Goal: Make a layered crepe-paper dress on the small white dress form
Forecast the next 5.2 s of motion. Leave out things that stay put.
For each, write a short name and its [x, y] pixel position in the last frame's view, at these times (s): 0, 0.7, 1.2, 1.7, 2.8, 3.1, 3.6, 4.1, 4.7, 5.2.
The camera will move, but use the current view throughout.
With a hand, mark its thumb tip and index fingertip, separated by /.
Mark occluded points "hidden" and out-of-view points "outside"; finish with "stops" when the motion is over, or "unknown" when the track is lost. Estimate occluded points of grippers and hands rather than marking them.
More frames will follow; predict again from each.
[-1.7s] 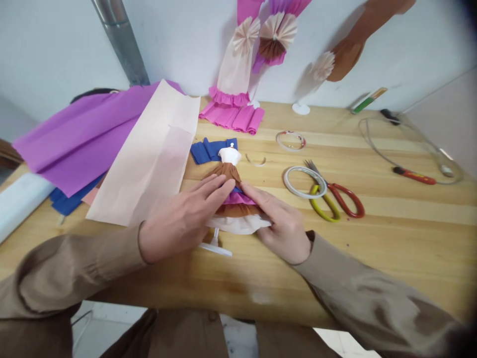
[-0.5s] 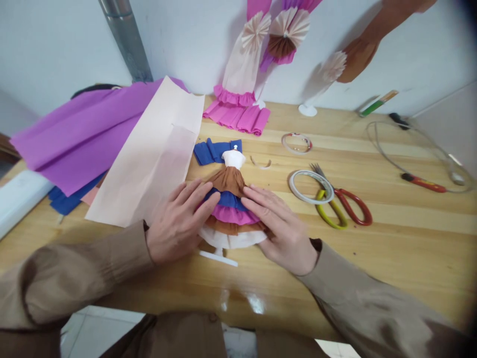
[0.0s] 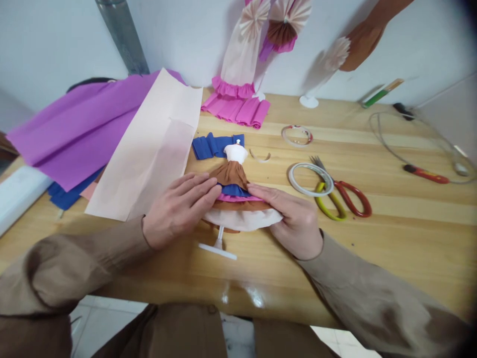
layered crepe-paper dress on white dress form: [233, 196] [231, 200] [227, 200] [227, 195] [227, 193] [252, 158] [243, 148] [241, 147] [241, 143] [242, 148]
scissors with yellow and red handles: [336, 192] [336, 192] [336, 192] [336, 192] [341, 190] [358, 185] [455, 181] hidden hidden [414, 189]
left hand: [202, 204]/[223, 193] [202, 215]/[229, 209] [203, 177]/[217, 170] [231, 155]/[219, 156] [239, 155]/[236, 163] [214, 125]/[208, 132] [215, 197]/[202, 196] [215, 194]/[201, 193] stops
right hand: [257, 206]/[243, 192] [261, 239]/[243, 218] [299, 193]/[294, 184] [349, 190]/[346, 186] [337, 198]/[339, 185] [353, 194]/[355, 186] [380, 198]/[365, 166] [369, 215]/[316, 168] [346, 210]/[303, 177] [325, 206]/[303, 192]

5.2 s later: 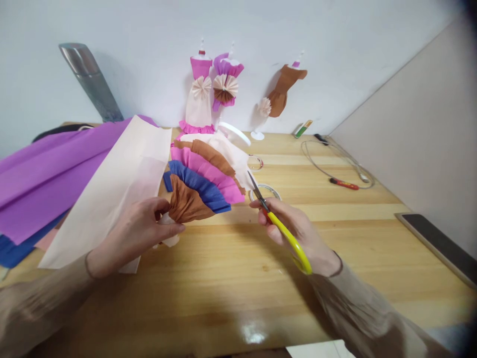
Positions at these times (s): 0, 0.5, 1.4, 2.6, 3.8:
layered crepe-paper dress on white dress form: [203, 182] [203, 183] [203, 189] [202, 218] [210, 204]
scissors with yellow and red handles: [272, 216] [270, 215] [274, 218] [275, 240] [256, 198]
left hand: [182, 224]/[171, 224] [181, 224]/[170, 224] [181, 229]/[158, 228] [175, 243]/[163, 250] [221, 257]/[233, 219]
right hand: [261, 226]/[253, 214] [258, 223]/[254, 216] [263, 228]/[255, 218] [261, 252]/[270, 249] [244, 209]/[245, 204]

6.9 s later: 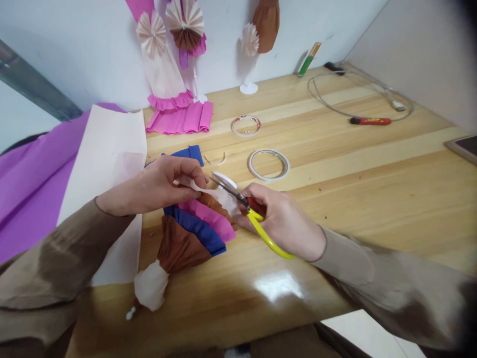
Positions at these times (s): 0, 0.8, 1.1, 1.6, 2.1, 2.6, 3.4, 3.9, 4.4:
layered crepe-paper dress on white dress form: [192, 231] [191, 232] [182, 228] [172, 229] [170, 232] [174, 233] [176, 232] [180, 231] [181, 230]
scissors with yellow and red handles: [251, 212] [289, 210] [299, 235] [260, 221] [286, 233] [277, 221] [273, 219] [276, 228] [262, 222]
left hand: [202, 195]/[196, 192] [214, 205]/[202, 206] [197, 204]/[190, 205] [174, 204]/[173, 205] [179, 211]/[182, 207] [187, 213]/[191, 212] [190, 212]/[195, 210] [193, 211]/[197, 212] [197, 206]/[200, 206]
right hand: [239, 218]/[246, 211] [260, 228]/[260, 207] [279, 255]/[261, 220] [236, 240]/[235, 206] [266, 265]/[253, 219] [255, 245]/[253, 215] [251, 246]/[237, 205] [252, 250]/[249, 219] [241, 248]/[240, 213]

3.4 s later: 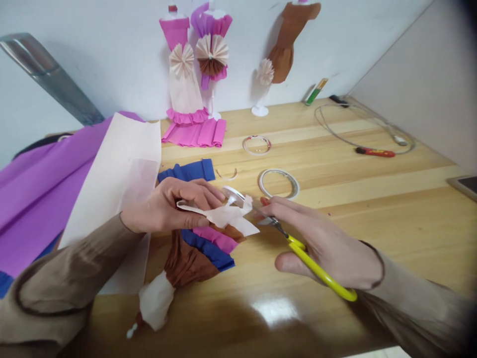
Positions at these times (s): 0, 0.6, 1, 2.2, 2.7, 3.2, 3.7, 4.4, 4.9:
layered crepe-paper dress on white dress form: [197, 246] [201, 244] [201, 243] [205, 249] [208, 250] [210, 248] stops
scissors with yellow and red handles: [292, 241] [292, 250] [278, 242] [290, 256] [294, 260] [289, 261] [286, 258] [289, 262] [296, 260]
left hand: [211, 226]/[215, 224] [214, 225]/[218, 227] [217, 220]/[220, 221] [237, 220]/[231, 228] [225, 209]/[235, 217] [242, 212]/[236, 217] [237, 208]/[237, 214] [240, 208]/[237, 214] [248, 236]/[258, 200]
right hand: [271, 268]/[253, 222] [268, 271]/[262, 238] [259, 268]/[253, 230] [270, 278]/[268, 246] [273, 275]/[267, 241] [267, 277]/[265, 241] [262, 274]/[263, 240] [264, 268]/[276, 259] [283, 277]/[274, 261]

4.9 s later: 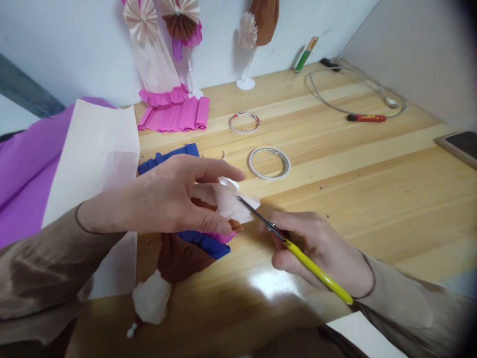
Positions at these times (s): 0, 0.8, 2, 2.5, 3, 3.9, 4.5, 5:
layered crepe-paper dress on white dress form: [195, 243] [191, 238] [189, 232] stops
scissors with yellow and red handles: [287, 243] [284, 235] [263, 228] [262, 227] [265, 226] [264, 218] [263, 218] [266, 220]
left hand: [233, 227]/[244, 185] [227, 208]/[237, 183] [212, 194]/[208, 196] [211, 194]/[205, 196] [214, 194]/[205, 196] [220, 189]/[213, 199] [216, 195]/[214, 183] [208, 201]/[202, 195]
right hand: [274, 264]/[266, 244] [257, 247]/[255, 216] [236, 236]/[247, 215] [236, 237]/[242, 212] [241, 237]/[264, 230] [240, 233]/[250, 212] stops

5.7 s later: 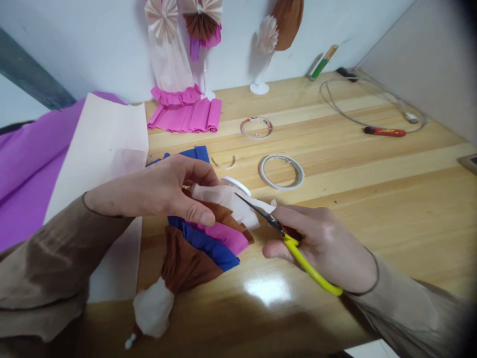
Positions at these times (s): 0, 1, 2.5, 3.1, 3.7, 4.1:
scissors with yellow and red handles: [287, 238] [289, 233] [294, 226] [290, 222] [281, 218] [283, 218]
left hand: [219, 222]/[215, 202] [226, 220]/[215, 219] [209, 212]/[201, 203] [217, 213]/[199, 206] stops
right hand: [263, 251]/[269, 232] [262, 253]/[282, 230] [269, 250]/[293, 229] [265, 245]/[275, 218] [257, 242]/[265, 214] [259, 243]/[266, 213]

